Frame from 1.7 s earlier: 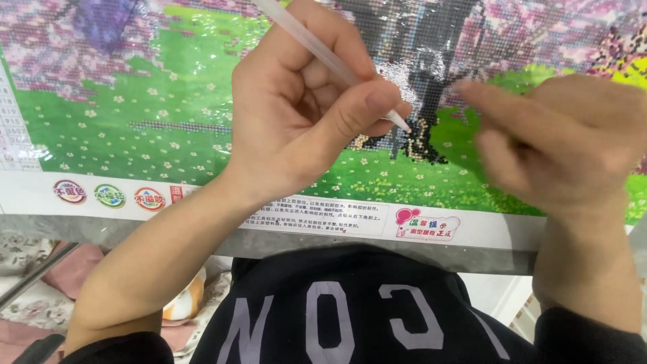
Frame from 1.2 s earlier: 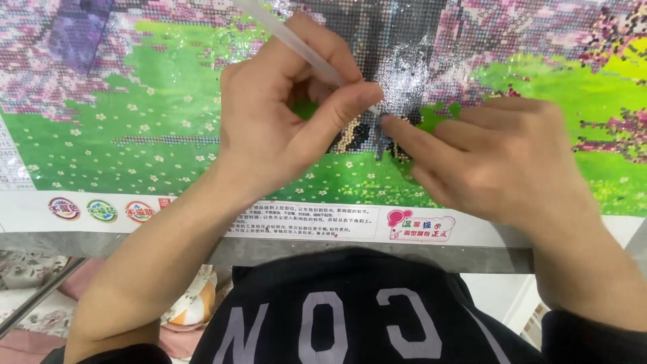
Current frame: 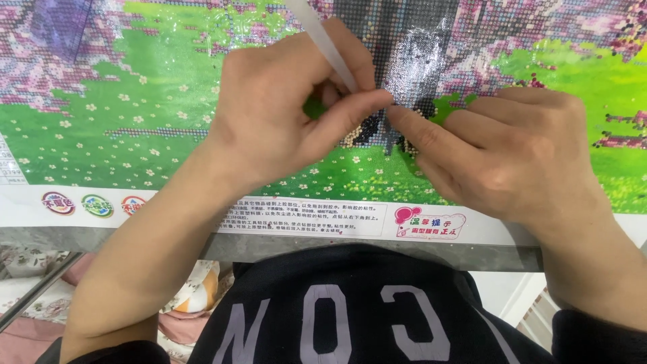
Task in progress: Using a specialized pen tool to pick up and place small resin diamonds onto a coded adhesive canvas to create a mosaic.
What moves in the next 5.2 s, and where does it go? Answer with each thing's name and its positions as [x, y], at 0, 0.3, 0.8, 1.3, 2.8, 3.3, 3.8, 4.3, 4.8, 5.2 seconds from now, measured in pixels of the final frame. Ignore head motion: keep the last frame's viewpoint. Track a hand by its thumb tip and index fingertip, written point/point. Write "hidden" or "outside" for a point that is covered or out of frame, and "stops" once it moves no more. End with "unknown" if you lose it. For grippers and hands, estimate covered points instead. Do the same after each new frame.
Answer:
translucent white applicator pen: [326, 45] [299, 28] [354, 61] [362, 42] [353, 64] [373, 85] [366, 68] [397, 98] [406, 127] [359, 74]
left hand: [389, 91]/[362, 94] [365, 68]/[335, 67] [433, 111]/[403, 105] [433, 72]/[402, 79] [434, 112]/[402, 104] [431, 126]/[404, 119] [435, 114]/[406, 114] [440, 120]/[414, 111] [445, 121]/[414, 117] [448, 109]/[420, 111]
right hand: [417, 115]/[391, 115] [470, 97]/[430, 98] [508, 87]/[480, 76] [491, 102]/[452, 103] [455, 115]/[461, 138] [438, 130]/[461, 154] [426, 128]/[434, 149] [420, 126]/[453, 158] [417, 130]/[455, 159] [432, 126]/[431, 140]

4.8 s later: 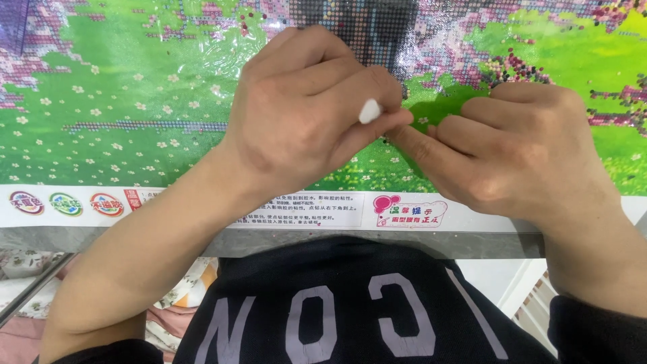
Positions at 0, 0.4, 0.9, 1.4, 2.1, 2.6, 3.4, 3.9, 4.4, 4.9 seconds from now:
translucent white applicator pen: [371, 111] [311, 55] [288, 28] [269, 24] [198, 34] [240, 80] [268, 119] [245, 48] [273, 119] [109, 100]
left hand: [411, 104]/[380, 100] [406, 89]/[380, 93] [382, 55]/[349, 70] [349, 73]/[321, 77] [375, 91]/[351, 62] [390, 135]/[375, 101] [391, 140]/[385, 112] [392, 121]/[366, 90] [415, 192]/[397, 147] [347, 180]/[310, 131]
right hand: [391, 115]/[430, 145] [405, 111]/[404, 125] [412, 107]/[383, 118] [429, 109]/[389, 104] [481, 169]/[444, 109] [484, 173]/[422, 106] [442, 156]/[417, 106] [449, 154]/[417, 109] [463, 180]/[455, 162] outside/[556, 163]

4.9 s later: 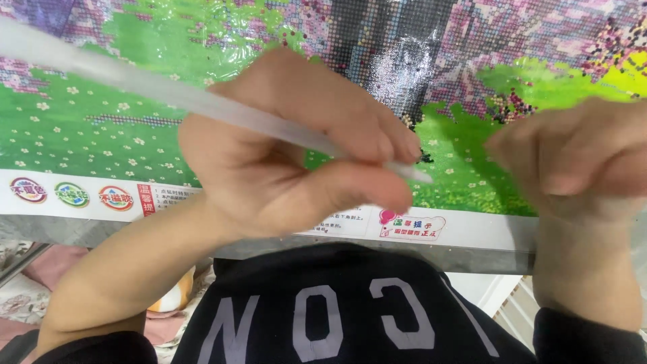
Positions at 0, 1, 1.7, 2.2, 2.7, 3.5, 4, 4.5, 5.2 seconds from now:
translucent white applicator pen: [207, 104] [250, 75] [298, 159] [103, 260] [248, 282] [252, 242] [287, 178] [301, 143] [366, 97]
tiny dark resin diamond: hidden hidden hidden hidden hidden [382, 200] [428, 158] [437, 154] [460, 230]
left hand: [404, 192]/[373, 147] [408, 149]/[380, 122] [443, 243]/[421, 203] [286, 258]/[264, 213] [308, 280]/[288, 269] [350, 272]/[320, 259] [437, 230]/[403, 212] [443, 189]/[416, 169] [480, 188]/[435, 183]
right hand: outside/[557, 191] [413, 212]/[409, 189] [521, 237]/[511, 228] [368, 220]/[346, 231] [320, 276]/[319, 257] [407, 231]/[381, 200] [438, 215]/[426, 142] [447, 209]/[435, 138] [443, 212]/[437, 144]

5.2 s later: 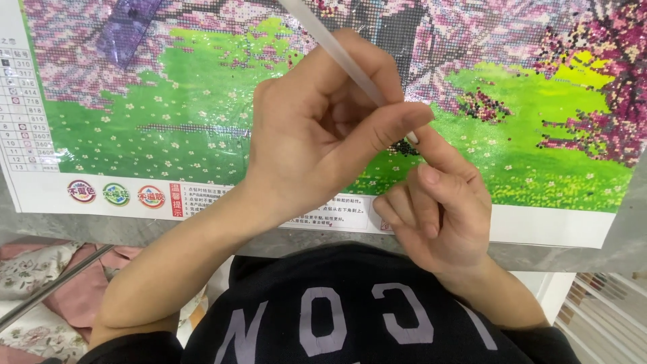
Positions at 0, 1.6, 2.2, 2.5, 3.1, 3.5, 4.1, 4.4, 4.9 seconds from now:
translucent white applicator pen: [342, 59] [319, 44] [308, 34] [235, 10] [230, 14] stops
transparent blue plastic ruler: [131, 20] [131, 20] [131, 20] [186, 57] [268, 112] [308, 139] [309, 130] [315, 129] [311, 121]
left hand: [425, 108]/[392, 106] [360, 97]/[326, 94] [348, 83]/[316, 78] [233, 64]/[211, 25] outside [313, 135]/[332, 136] [297, 144]/[301, 156] [287, 142]/[290, 157] [309, 130]/[310, 141]

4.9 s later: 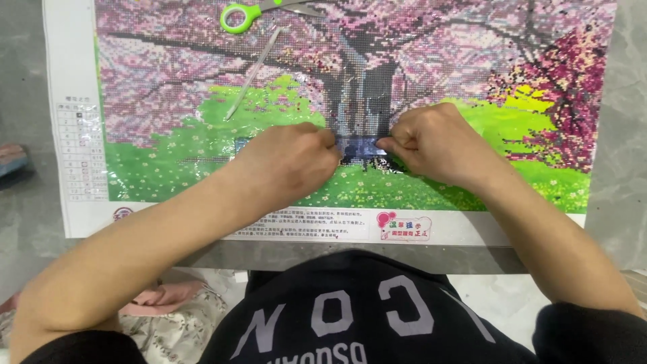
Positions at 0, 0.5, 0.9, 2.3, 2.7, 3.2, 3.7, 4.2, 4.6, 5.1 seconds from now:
transparent blue plastic ruler: [318, 148] [322, 149] [321, 149] [325, 147] [325, 147] [335, 152] [334, 166] [343, 247] [352, 242] [352, 242]
left hand: [317, 156]/[318, 166] [293, 203]/[308, 205] [244, 298]/[247, 285] unknown
right hand: [383, 148]/[424, 164] [383, 148]/[426, 164] [381, 151]/[427, 153] [401, 159]/[440, 155] [404, 167]/[429, 169] [426, 161]/[432, 166] [435, 170]/[447, 183] [406, 241]/[428, 223] [426, 148]/[464, 149] [520, 66]/[442, 63]

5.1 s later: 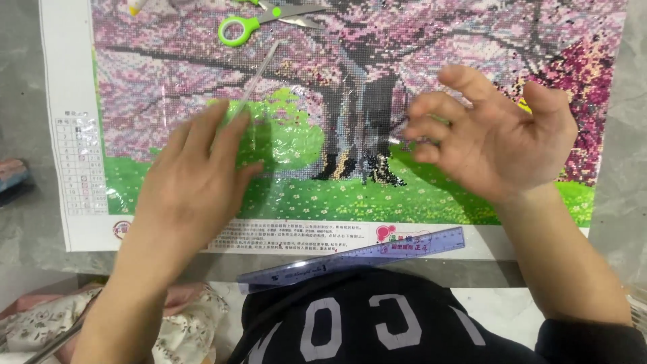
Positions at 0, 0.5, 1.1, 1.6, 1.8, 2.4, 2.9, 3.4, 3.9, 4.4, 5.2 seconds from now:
translucent white applicator pen: [255, 83] [265, 84] [284, 71] [289, 80] [263, 90] [275, 88] [278, 90] [296, 123] [284, 103] [290, 104] [292, 104]
left hand: [256, 168]/[243, 118] [239, 100]/[246, 96] [264, 101]/[272, 85] [277, 106]/[284, 93] [304, 114]/[305, 102] [321, 117]/[321, 103] [320, 119]/[320, 104] [345, 158]/[348, 140] [330, 137]/[329, 120] [333, 138]/[332, 121] [335, 137]/[334, 123]
right hand: [528, 87]/[446, 83] [416, 137]/[393, 126] [408, 176]/[386, 161] [396, 156]/[386, 125] [395, 155]/[383, 117] [389, 143]/[386, 126] [400, 161]/[396, 140] [439, 202]/[445, 189] [411, 156]/[402, 143] [404, 162]/[405, 147] [400, 181]/[406, 155]

